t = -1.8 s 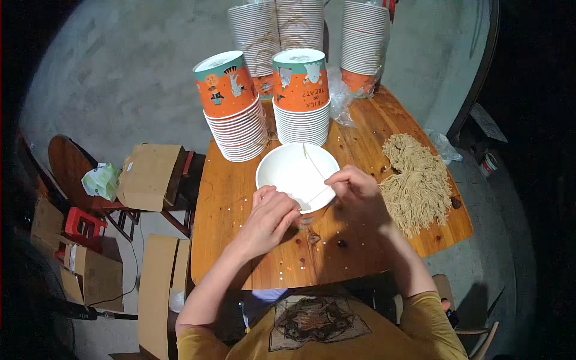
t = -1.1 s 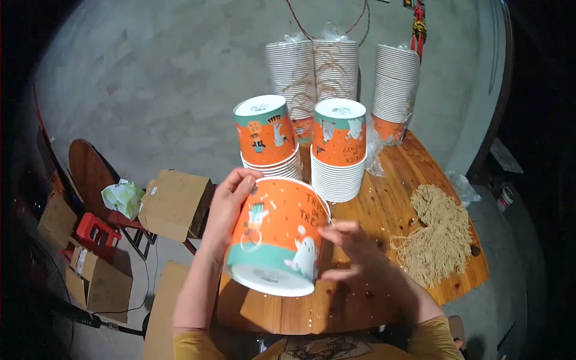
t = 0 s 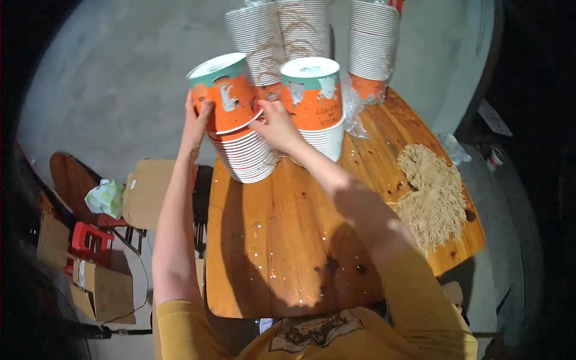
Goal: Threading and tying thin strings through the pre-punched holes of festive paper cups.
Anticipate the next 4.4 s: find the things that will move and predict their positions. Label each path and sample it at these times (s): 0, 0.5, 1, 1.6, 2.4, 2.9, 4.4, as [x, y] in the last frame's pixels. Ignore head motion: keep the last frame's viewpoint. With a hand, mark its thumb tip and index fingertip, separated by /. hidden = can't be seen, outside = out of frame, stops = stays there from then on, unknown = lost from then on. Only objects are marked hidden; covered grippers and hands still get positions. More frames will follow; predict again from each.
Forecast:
orange Halloween paper cup: [312, 94] [312, 94] [312, 94] [315, 91] [319, 56] [384, 134] [329, 196]
left hand: [207, 100]/[191, 92] [209, 173]/[204, 161] [276, 171]/[269, 149] [314, 136]/[282, 118] [306, 136]/[285, 117] [379, 186]/[373, 153] [358, 261]/[358, 247]
right hand: [250, 123]/[262, 100] [330, 167]/[325, 158] [364, 141]/[376, 117] [315, 92]/[317, 75] [330, 55]/[342, 38] [420, 145]/[410, 136] [364, 256]/[369, 248]

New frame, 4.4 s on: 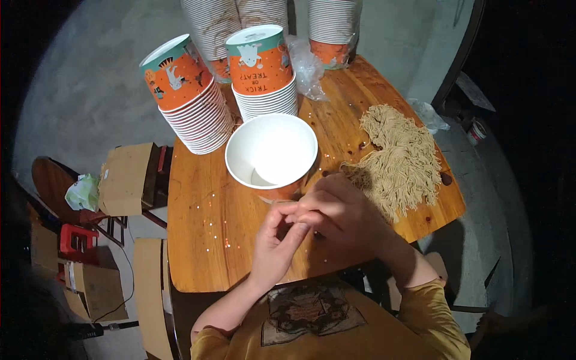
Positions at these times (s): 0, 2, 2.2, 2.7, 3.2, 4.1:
orange Halloween paper cup: [272, 157] [272, 157] [272, 157] [272, 157] [272, 154] [253, 167]
thin beige string: hidden [312, 204] [314, 206] [312, 197] [321, 190] [299, 177]
left hand: [306, 225]/[304, 210] [308, 213]/[306, 204] [305, 216]/[304, 217] [309, 211]/[305, 207] [312, 193]/[306, 188] [265, 188]/[271, 161]
right hand: [306, 217]/[309, 208] [315, 181]/[304, 183] [320, 185]/[311, 187] [317, 207]/[311, 204] [327, 189]/[330, 195] [293, 180]/[298, 176]

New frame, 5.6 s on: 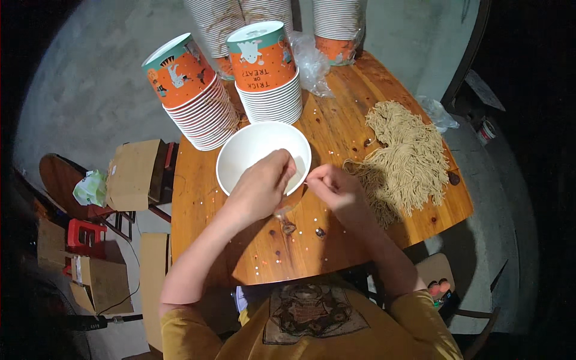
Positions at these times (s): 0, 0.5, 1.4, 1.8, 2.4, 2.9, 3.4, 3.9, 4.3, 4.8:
thin beige string: [305, 183] [304, 161] [314, 172] [314, 170] [317, 174] [311, 171] [312, 169] [318, 168] [314, 173] [311, 178]
left hand: [294, 171]/[286, 174] [296, 169]/[296, 167] [307, 164]/[309, 165] [310, 171]/[311, 170] [310, 170]/[313, 170] [304, 171]/[310, 165] [304, 182]/[310, 160] [299, 181]/[311, 153] [300, 179]/[299, 171] [299, 177]/[297, 176]
right hand: [313, 182]/[317, 181] [303, 164]/[302, 166] [325, 179]/[330, 176] [314, 155]/[320, 158] [313, 180]/[314, 185] [316, 181]/[313, 179] [322, 172]/[319, 175] [314, 174]/[315, 172] [313, 178]/[318, 174] [315, 182]/[321, 179]

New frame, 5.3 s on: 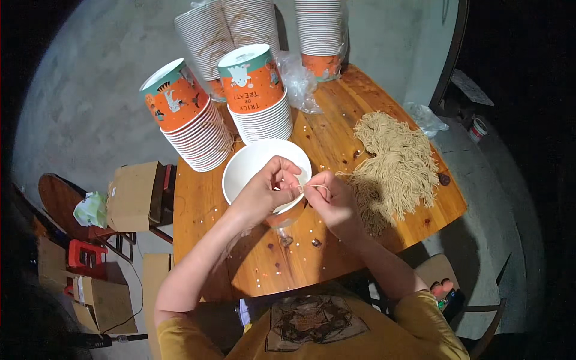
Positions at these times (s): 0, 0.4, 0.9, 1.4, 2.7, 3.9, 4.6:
thin beige string: [308, 186] [308, 188] [309, 188] [304, 184] [310, 189] [315, 193] [297, 207]
left hand: [297, 192]/[297, 175] [301, 191]/[298, 171] [301, 191]/[299, 172] [305, 195]/[304, 177] [297, 190]/[297, 190] [298, 187]/[291, 185] [283, 213]/[283, 203]
right hand: [307, 192]/[313, 192] [312, 192]/[317, 183] [312, 194]/[316, 190] [310, 191]/[315, 188] [321, 187]/[322, 183] [322, 196]/[324, 191] [301, 213]/[305, 211]

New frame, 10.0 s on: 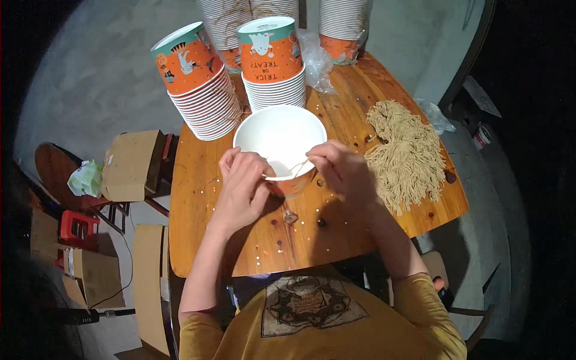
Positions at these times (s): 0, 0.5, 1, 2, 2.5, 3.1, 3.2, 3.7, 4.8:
orange Halloween paper cup: [280, 148] [278, 150] [281, 150] [300, 153] [278, 147] [277, 146] [273, 144] [265, 144] [271, 148]
thin beige string: [295, 169] [290, 160] [293, 150] [283, 136] [325, 120] [332, 172] [327, 174] [323, 136] [268, 173]
left hand: [267, 181]/[268, 173] [286, 164]/[280, 167] [282, 188]/[282, 177] [255, 178]/[261, 169] [228, 153]/[231, 147] [300, 178]/[297, 161] [289, 178]/[289, 162] [244, 181]/[257, 158] [246, 154]/[255, 142]
right hand: [315, 158]/[314, 154] [299, 153]/[299, 149] [302, 139]/[306, 138] [299, 127]/[298, 127] [426, 120]/[417, 106] [357, 158]/[350, 172] [363, 152]/[353, 167] [390, 125]/[371, 117] [298, 159]/[292, 156]

